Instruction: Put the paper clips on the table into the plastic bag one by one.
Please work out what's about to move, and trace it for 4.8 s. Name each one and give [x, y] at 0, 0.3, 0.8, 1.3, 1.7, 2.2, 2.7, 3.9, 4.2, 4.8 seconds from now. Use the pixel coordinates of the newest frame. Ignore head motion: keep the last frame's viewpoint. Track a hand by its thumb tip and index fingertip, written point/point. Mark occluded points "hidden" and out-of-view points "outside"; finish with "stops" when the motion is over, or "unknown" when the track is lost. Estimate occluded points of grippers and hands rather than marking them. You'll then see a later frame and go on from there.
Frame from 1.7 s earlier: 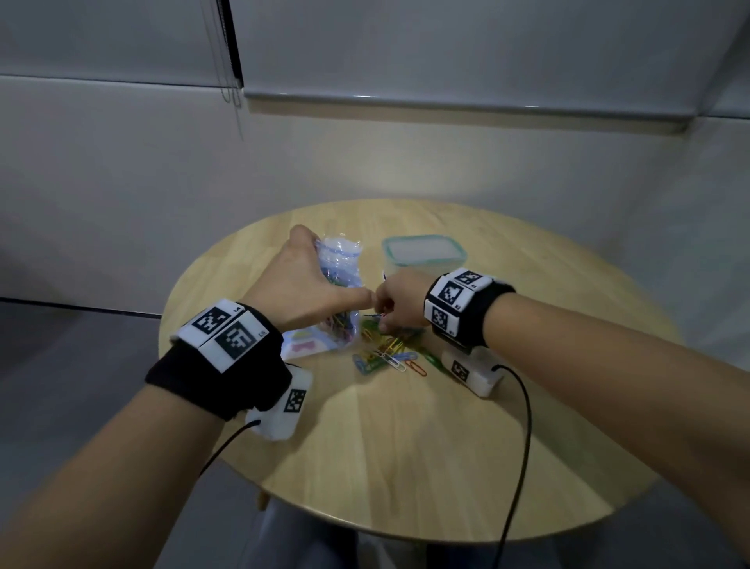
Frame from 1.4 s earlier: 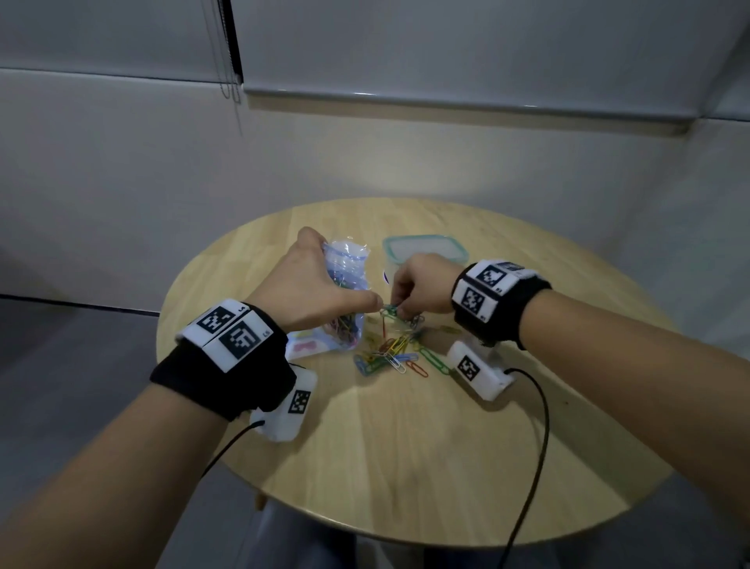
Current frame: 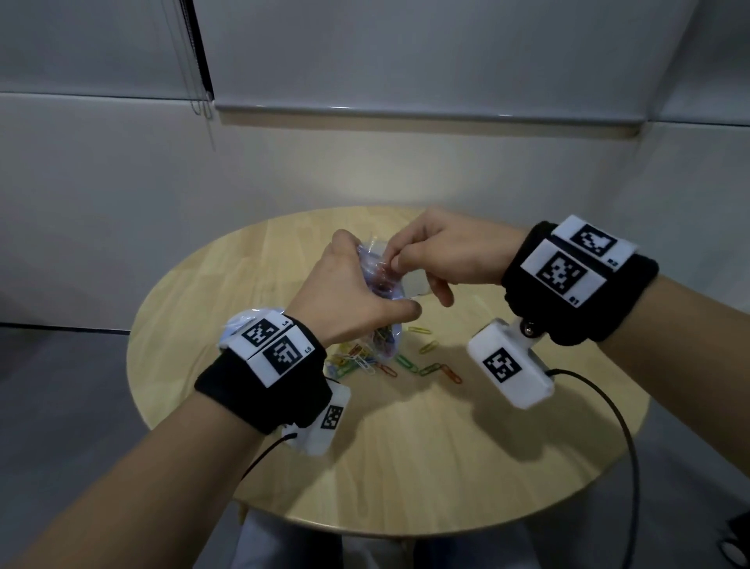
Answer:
clear zip plastic bag: [382, 300] [382, 301] [354, 296] [333, 299] [318, 297] [321, 297] [336, 310] [334, 297] [330, 299] [342, 306]
left hand: [420, 307]/[369, 260] [420, 302]/[370, 256] [387, 294]/[339, 257] [360, 296]/[320, 263] [346, 294]/[307, 262] [350, 296]/[311, 261] [371, 309]/[324, 268] [368, 294]/[316, 254] [362, 297]/[313, 259] [373, 304]/[327, 265]
right hand: [394, 264]/[381, 287] [371, 282]/[387, 285] [398, 276]/[401, 255] [418, 348]/[408, 342] [418, 322]/[408, 322] [383, 363]/[372, 334] [407, 331]/[399, 328] [438, 365]/[419, 337] [406, 339]/[412, 341] [405, 374]/[405, 363]

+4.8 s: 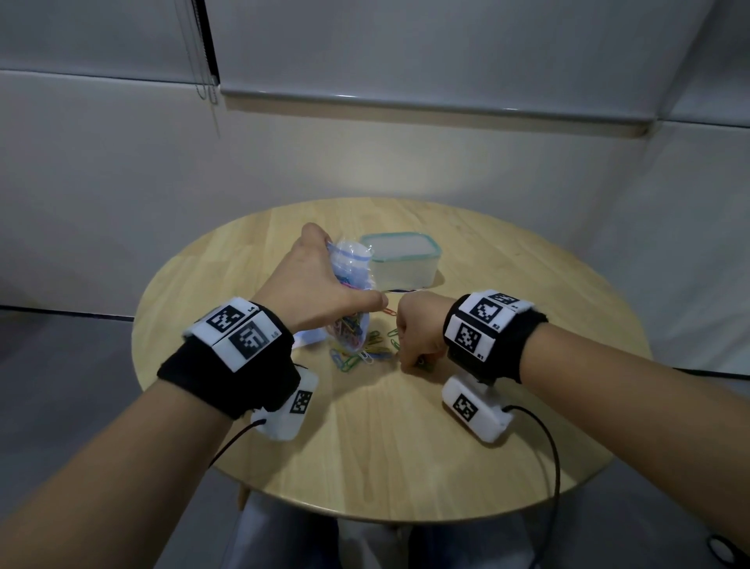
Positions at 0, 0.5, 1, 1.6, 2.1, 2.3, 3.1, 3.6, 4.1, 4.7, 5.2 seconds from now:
clear zip plastic bag: [350, 296] [374, 301] [387, 299] [337, 285] [309, 288] [316, 288] [332, 294] [366, 298] [384, 293] [312, 281] [289, 287]
bunch of mostly green paper clips: [417, 361] [418, 236] [393, 259] hidden hidden hidden hidden hidden hidden hidden hidden
bunch of multicolored paper clips: [361, 352] [361, 352] [361, 352] [361, 352] [361, 352] [361, 352] [369, 344] [406, 220] [379, 227] hidden hidden
tangle of yellow, green and red paper clips: hidden hidden hidden hidden hidden hidden hidden hidden [390, 351] [390, 351] [372, 343]
left hand: [382, 294]/[336, 254] [408, 310]/[359, 263] [425, 300]/[371, 256] [371, 282]/[321, 245] [339, 286]/[294, 252] [347, 287]/[303, 253] [364, 295]/[319, 255] [401, 305]/[350, 260] [424, 294]/[367, 248] [350, 281]/[295, 241] [323, 286]/[268, 250]
right hand: [410, 365]/[410, 354] [413, 245]/[417, 239] [384, 249]/[384, 244] [411, 260]/[399, 259] [396, 315]/[374, 302] [408, 327]/[380, 321] [389, 344]/[385, 328] [409, 241]/[408, 235] [379, 255]/[383, 242] [391, 278]/[371, 283] [344, 331]/[342, 321]

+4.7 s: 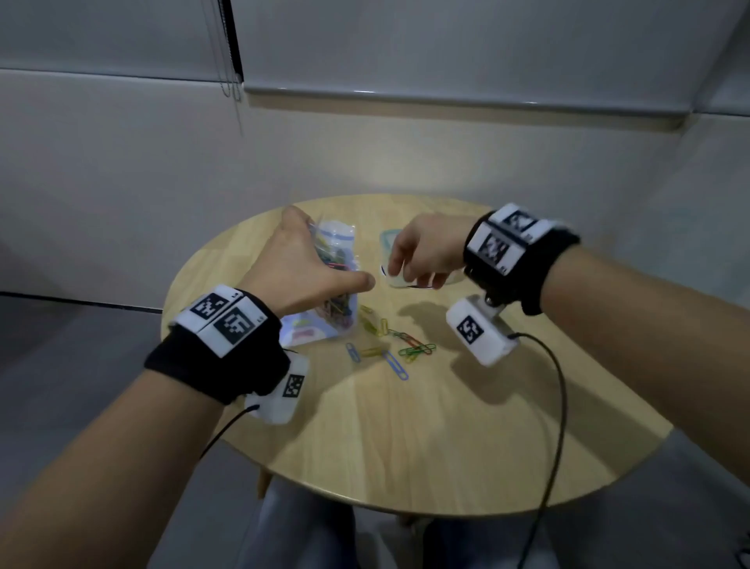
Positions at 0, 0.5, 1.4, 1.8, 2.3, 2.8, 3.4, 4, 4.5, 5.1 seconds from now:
clear zip plastic bag: [335, 275] [312, 280] [354, 291] [392, 284] [396, 281] [372, 273] [309, 271] [320, 274] [323, 275] [347, 283]
tangle of yellow, green and red paper clips: [405, 341] [392, 338] [435, 296] [389, 186] [396, 241] hidden hidden hidden hidden hidden
left hand: [373, 275]/[319, 235] [345, 279]/[292, 244] [384, 295]/[339, 249] [431, 278]/[371, 243] [436, 282]/[375, 239] [407, 272]/[351, 236] [342, 270]/[289, 235] [353, 275]/[301, 240] [357, 277]/[303, 241] [379, 282]/[327, 245]
right hand: [412, 273]/[392, 277] [364, 326]/[362, 315] [419, 295]/[413, 282] [382, 185]/[376, 155] [389, 216]/[383, 229] [435, 224]/[420, 216] [360, 296]/[339, 300] [351, 357]/[354, 344] [378, 334]/[362, 334] [388, 368]/[429, 355]

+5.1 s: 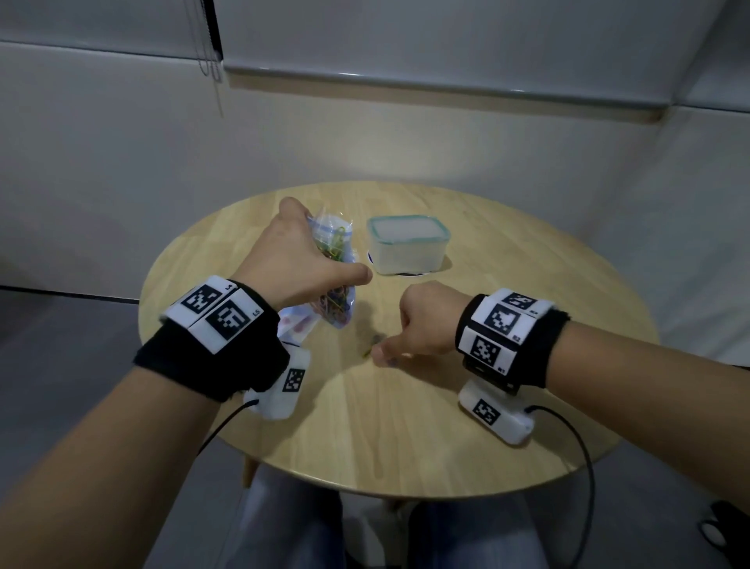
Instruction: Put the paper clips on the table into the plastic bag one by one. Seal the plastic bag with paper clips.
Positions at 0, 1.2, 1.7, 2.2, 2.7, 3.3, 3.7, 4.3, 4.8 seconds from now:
clear zip plastic bag: [334, 269] [340, 280] [357, 276] [344, 269] [360, 265] [373, 241] [393, 255] [411, 254] [414, 265]
blue paper clip: [382, 355] [394, 250] hidden hidden hidden hidden hidden hidden hidden
yellow paper clip: [409, 342] [409, 342] [409, 342] [391, 355] [399, 169] hidden hidden hidden hidden
left hand: [367, 268]/[314, 229] [376, 281]/[322, 242] [394, 274]/[338, 233] [381, 266]/[322, 225] [398, 261]/[336, 221] [413, 248]/[345, 203] [394, 250]/[399, 237] [404, 285]/[410, 248] [404, 245]/[422, 242]
right hand: [376, 355]/[418, 342] [399, 260]/[393, 244] [381, 203]/[384, 208] [394, 360]/[397, 347] [407, 182]/[396, 172] [374, 229]/[365, 219] [411, 238]/[402, 206] [410, 233]/[399, 214] [409, 271]/[392, 254]

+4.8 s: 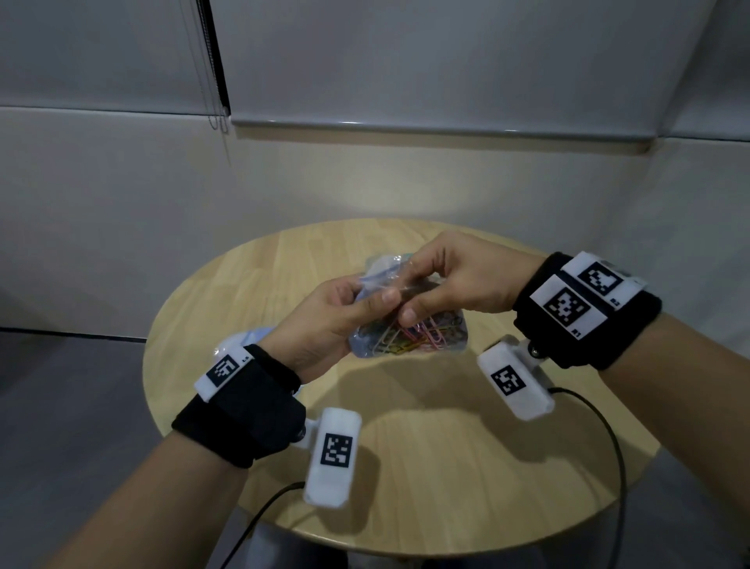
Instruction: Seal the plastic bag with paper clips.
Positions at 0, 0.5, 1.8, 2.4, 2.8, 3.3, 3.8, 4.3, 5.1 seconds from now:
clear zip plastic bag: [407, 311] [394, 307] [403, 300] [407, 299] [412, 315] [410, 296] [412, 297] [413, 312] [413, 323]
left hand: [395, 293]/[414, 286] [382, 283]/[401, 283] [390, 270]/[403, 269] [393, 266]/[407, 271] [402, 275]/[413, 285] [395, 255]/[406, 263] [390, 252]/[397, 270] [416, 295]/[420, 285] [419, 303]/[419, 294]
right hand: [401, 317]/[384, 301] [414, 300]/[405, 265] [412, 270]/[404, 254] [435, 248]/[432, 234] [430, 304]/[420, 305] [430, 269]/[436, 260] [423, 273]/[424, 264] [426, 281]/[427, 285] [441, 300]/[449, 302]

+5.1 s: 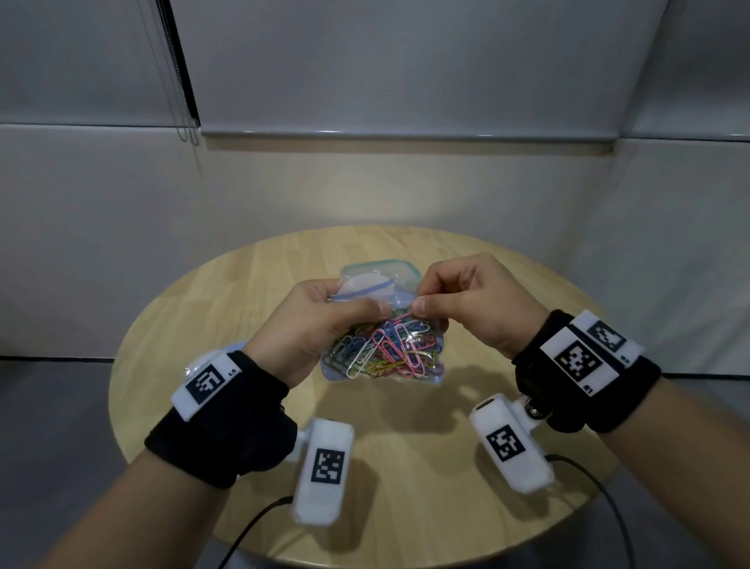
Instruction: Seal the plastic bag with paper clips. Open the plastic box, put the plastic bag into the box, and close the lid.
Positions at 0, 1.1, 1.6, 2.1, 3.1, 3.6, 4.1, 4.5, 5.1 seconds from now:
clear zip plastic bag: [384, 333] [402, 343] [402, 353] [398, 352] [460, 340] [436, 350] stops
plastic box with teal-rimmed lid: [384, 282] [384, 282] [384, 282] [384, 282] [372, 301] [362, 340] [374, 374] [368, 372] [371, 364]
left hand: [389, 313]/[390, 303] [405, 316]/[398, 317] [389, 321]/[380, 329] [359, 314]/[354, 318] [379, 312]/[374, 288] [336, 317]/[329, 327] [360, 339]/[345, 356] [361, 335]/[349, 330] [361, 335]/[348, 338]
right hand: [412, 308]/[419, 310] [402, 315]/[414, 321] [407, 320]/[411, 321] [418, 316]/[418, 319] [463, 300]/[483, 316] [393, 344]/[395, 345] [394, 355]/[395, 355] [409, 438]/[394, 396] [385, 408]/[382, 386]

